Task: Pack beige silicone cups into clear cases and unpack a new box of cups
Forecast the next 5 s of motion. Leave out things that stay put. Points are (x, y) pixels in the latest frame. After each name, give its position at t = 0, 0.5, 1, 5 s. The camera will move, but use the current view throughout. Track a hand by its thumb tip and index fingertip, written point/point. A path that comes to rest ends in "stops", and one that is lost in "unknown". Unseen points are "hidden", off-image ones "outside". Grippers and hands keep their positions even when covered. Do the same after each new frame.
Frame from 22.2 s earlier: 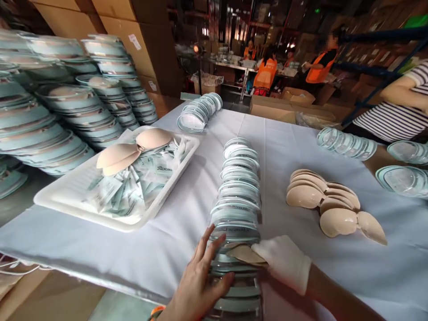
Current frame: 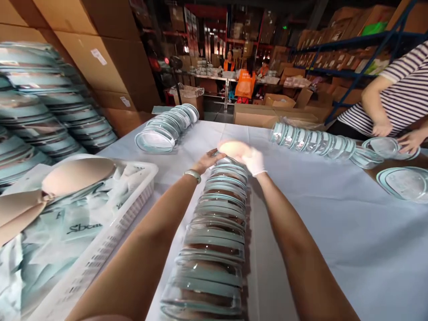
left hand: (226, 155)/(219, 150) (228, 158)/(219, 153) (214, 171)/(205, 161) outside/(222, 297)
right hand: (242, 153)/(246, 148) (235, 165)/(237, 167) (262, 164)/(256, 161) outside

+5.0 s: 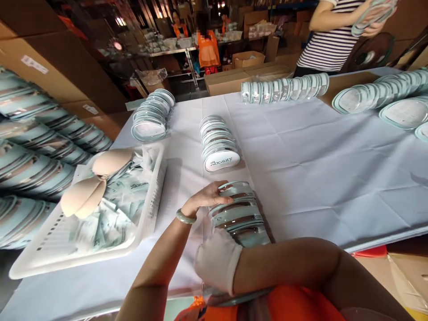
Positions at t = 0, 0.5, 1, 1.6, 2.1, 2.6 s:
clear case with mint trim: hidden (240, 260) (248, 253) (251, 254) (254, 262) (255, 260)
left hand: (236, 198)/(235, 189) (228, 277)/(212, 250) (235, 274)/(220, 248) (241, 268)/(223, 247) (236, 270)/(229, 248) (239, 270)/(224, 251)
right hand: (211, 267)/(210, 262) (265, 252)/(267, 251) (270, 259)/(279, 258) (274, 253)/(281, 246) (264, 267)/(283, 275) (274, 252)/(281, 245)

